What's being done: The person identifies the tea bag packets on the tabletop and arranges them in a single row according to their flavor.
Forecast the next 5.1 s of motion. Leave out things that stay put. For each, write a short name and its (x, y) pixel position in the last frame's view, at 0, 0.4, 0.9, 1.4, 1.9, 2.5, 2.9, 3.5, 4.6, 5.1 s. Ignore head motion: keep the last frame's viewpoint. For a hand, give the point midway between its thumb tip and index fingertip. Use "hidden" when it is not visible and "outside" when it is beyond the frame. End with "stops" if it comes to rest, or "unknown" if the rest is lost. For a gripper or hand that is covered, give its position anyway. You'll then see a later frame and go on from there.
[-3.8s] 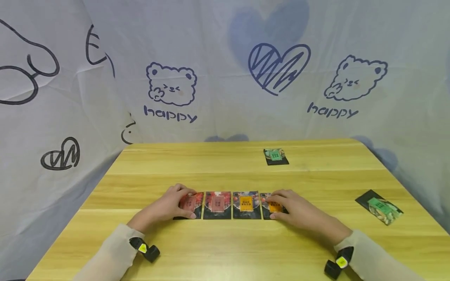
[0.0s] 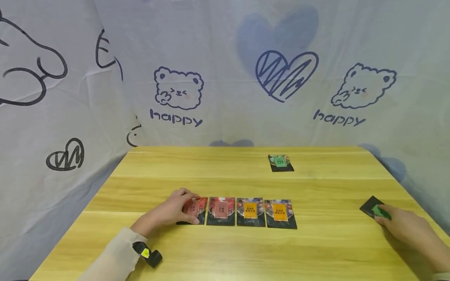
green and black tea bag packet: (382, 213) (377, 211) (363, 206) (359, 205) (350, 206) (340, 205) (333, 207) (325, 207) (311, 214) (311, 214)
right hand: (366, 210) (359, 207) (348, 199) (344, 199) (335, 199) (323, 199) (316, 202) (308, 206) (296, 213) (295, 213)

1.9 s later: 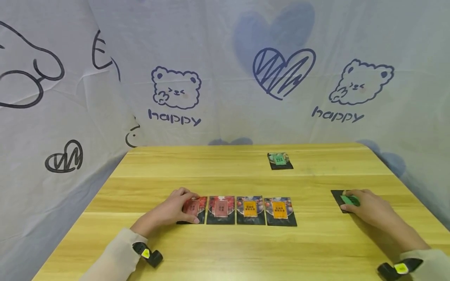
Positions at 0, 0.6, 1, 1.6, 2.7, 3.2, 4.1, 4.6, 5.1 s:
green and black tea bag packet: (349, 202) (339, 202) (332, 204) (324, 205) (311, 211) stops
right hand: (334, 196) (322, 197) (316, 200) (308, 203) (296, 211) (295, 210) (295, 209) (293, 200) (286, 181)

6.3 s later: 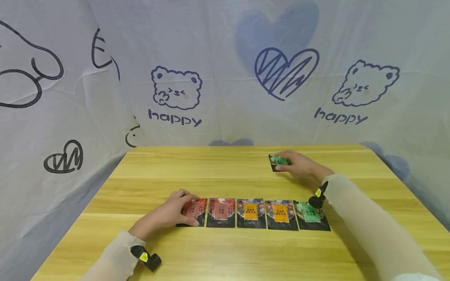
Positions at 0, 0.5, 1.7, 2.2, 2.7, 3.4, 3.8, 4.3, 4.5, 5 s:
green and black tea bag packet: (281, 162) (282, 162) (293, 170) (298, 173) (306, 177) (318, 182) (327, 187) (337, 195) (340, 198) (344, 208)
right hand: (271, 160) (269, 162) (280, 171) (286, 174) (294, 178) (304, 183) (313, 187) (321, 193) (323, 197) (327, 205)

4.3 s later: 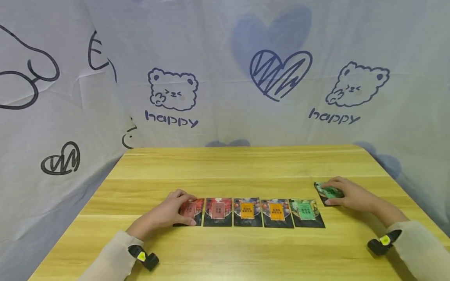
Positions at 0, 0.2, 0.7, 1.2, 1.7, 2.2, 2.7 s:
green and black tea bag packet: (330, 194) (333, 196) (337, 206) (336, 211) (336, 213) (336, 213) hidden
right hand: (315, 192) (318, 195) (321, 203) (320, 209) stops

